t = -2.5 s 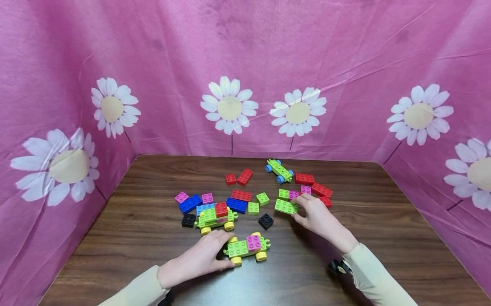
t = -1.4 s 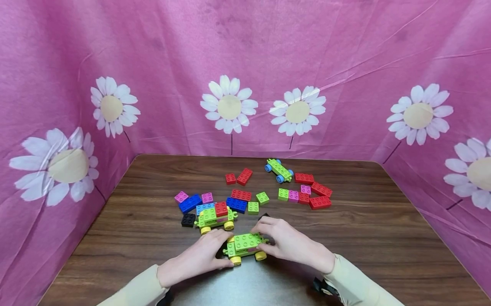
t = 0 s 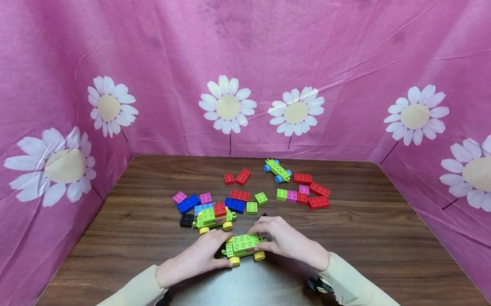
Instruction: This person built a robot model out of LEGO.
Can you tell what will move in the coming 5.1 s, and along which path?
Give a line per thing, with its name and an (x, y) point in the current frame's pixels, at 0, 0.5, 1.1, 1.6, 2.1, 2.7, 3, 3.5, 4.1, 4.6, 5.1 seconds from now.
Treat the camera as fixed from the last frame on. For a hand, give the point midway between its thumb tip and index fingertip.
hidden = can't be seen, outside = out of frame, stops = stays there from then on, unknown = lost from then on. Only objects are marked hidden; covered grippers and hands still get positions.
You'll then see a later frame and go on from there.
small red square brick: (229, 178) (229, 178) (229, 178) (229, 178) (229, 178) (229, 180) (229, 184) (232, 183) (246, 215) (253, 238) (253, 238)
right hand: (255, 245) (255, 245) (266, 229) (269, 208) (242, 183) (232, 183) (232, 187) (234, 185) (250, 219) (256, 241) (257, 242)

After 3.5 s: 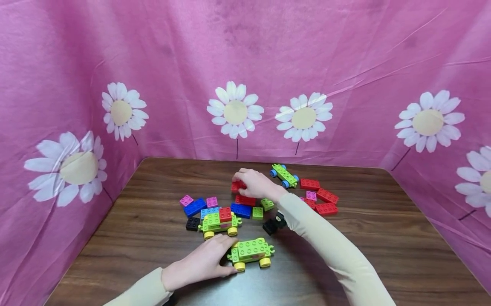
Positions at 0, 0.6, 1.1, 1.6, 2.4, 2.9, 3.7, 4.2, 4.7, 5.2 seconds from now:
small red square brick: (238, 187) (251, 220) (257, 243) stops
right hand: (240, 189) (255, 223) (261, 246) (262, 247) (265, 247) (262, 248) stops

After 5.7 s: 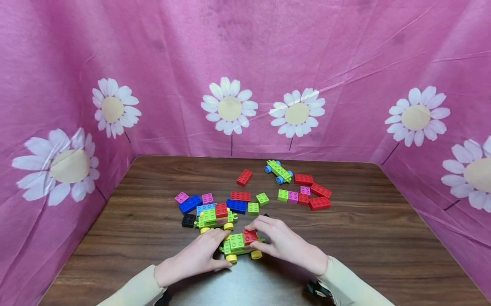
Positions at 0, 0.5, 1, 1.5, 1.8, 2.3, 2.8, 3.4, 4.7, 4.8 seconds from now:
green toy car base with yellow wheels: (242, 248) (228, 241) (216, 235) (213, 235) (213, 235) (213, 235) (213, 233) (212, 228) (218, 225) (218, 225)
long lime green brick: (240, 241) (224, 235) (211, 230) (209, 229) (209, 229) (208, 229) (208, 227) (208, 222) (214, 221) (214, 221)
small red square brick: (250, 236) (234, 229) (221, 224) (219, 224) (219, 224) (218, 225) (218, 223) (218, 217) (224, 215) (224, 215)
long light blue brick: (206, 207) (206, 207) (206, 207) (206, 207) (206, 207) (212, 196) (226, 200) (239, 218) (263, 256) (265, 256)
long dark blue brick: (237, 206) (237, 206) (237, 206) (237, 206) (237, 206) (237, 206) (248, 211) hidden (266, 212) (266, 212)
left hand: (235, 250) (223, 246) (210, 241) (208, 240) (208, 240) (207, 239) (207, 237) (207, 234) (245, 255) (247, 254)
right hand: (252, 241) (237, 234) (226, 206) (216, 203) (223, 203) (222, 206) (238, 210) (251, 224) (270, 264) (271, 264)

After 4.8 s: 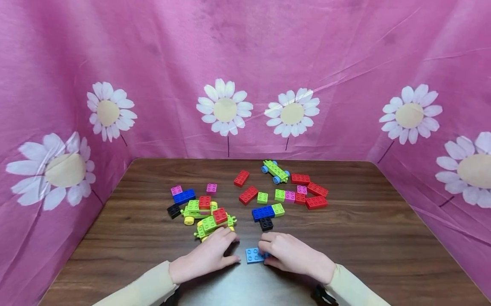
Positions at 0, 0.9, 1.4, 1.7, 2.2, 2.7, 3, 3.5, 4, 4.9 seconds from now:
green toy car base with yellow wheels: (215, 226) (215, 226) (215, 226) (215, 226) (215, 226) (215, 226) (215, 226) (215, 226) (213, 222) (207, 209)
long lime green brick: (210, 223) (210, 223) (210, 223) (210, 223) (210, 223) (210, 223) (210, 223) (210, 223) (209, 219) (205, 207)
small red square brick: (220, 216) (220, 216) (220, 216) (220, 216) (220, 216) (220, 216) (220, 216) (220, 216) (218, 212) (211, 198)
long red brick: (316, 201) (315, 202) (315, 211) (310, 221) (278, 246) (270, 250) stops
left hand: (244, 254) (253, 259) (253, 257) (252, 258) (250, 256) (250, 257) (250, 256) (250, 257) (246, 249) (252, 209)
right hand: (267, 264) (314, 205) (318, 213) (312, 222) (279, 249) (270, 256) stops

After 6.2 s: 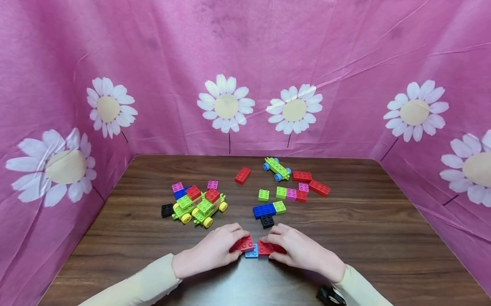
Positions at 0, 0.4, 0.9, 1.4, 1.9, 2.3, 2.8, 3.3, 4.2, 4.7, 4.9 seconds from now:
green toy car base with yellow wheels: (209, 208) (209, 208) (209, 208) (209, 208) (209, 208) (209, 208) (209, 208) (210, 208) (230, 217) (255, 230) (262, 233)
long lime green brick: (206, 206) (206, 206) (206, 206) (206, 206) (206, 206) (206, 206) (205, 205) (208, 205) (229, 214) (255, 227) (262, 232)
small red square brick: (213, 196) (213, 196) (213, 196) (213, 196) (213, 196) (213, 196) (212, 195) (213, 194) (231, 201) (253, 214) (262, 218)
long red brick: (271, 248) (270, 247) (270, 248) (269, 247) (269, 247) (270, 247) (270, 248) (271, 248) (283, 253) (288, 263) (287, 265)
long red brick: (242, 245) (245, 247) (245, 247) (247, 247) (250, 247) (245, 247) (244, 248) (246, 248) (258, 255) (262, 266) (261, 267)
long dark blue brick: (264, 210) (264, 210) (264, 210) (264, 210) (264, 210) (264, 210) (264, 210) (264, 210) (264, 210) (269, 209) (276, 209)
left hand: (249, 246) (254, 251) (259, 252) (259, 254) (256, 254) (248, 239) (201, 215) (204, 216) (227, 234) (251, 247) (257, 249)
right hand: (269, 253) (269, 252) (269, 253) (269, 252) (268, 253) (268, 254) (268, 253) (270, 253) (283, 259) (287, 269) (286, 271)

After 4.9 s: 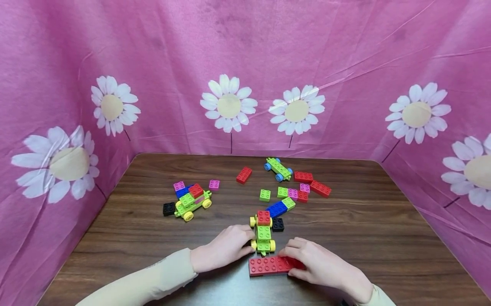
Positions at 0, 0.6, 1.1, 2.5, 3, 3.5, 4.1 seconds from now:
green toy car with yellow wheels and red top brick: (193, 201) (193, 201) (197, 200) (214, 230) (213, 234) (214, 234) (218, 236)
long red brick: (288, 264) (286, 264) (285, 264) (276, 249) (251, 210) (252, 211) (254, 213)
long red brick: (262, 266) (260, 266) (259, 266) (245, 248) (223, 207) (225, 211) (227, 213)
left hand: (258, 249) (198, 197) (195, 201) (217, 220) (216, 222) (217, 222) (221, 223)
right hand: (287, 271) (285, 270) (284, 270) (274, 254) (249, 214) (250, 216) (251, 218)

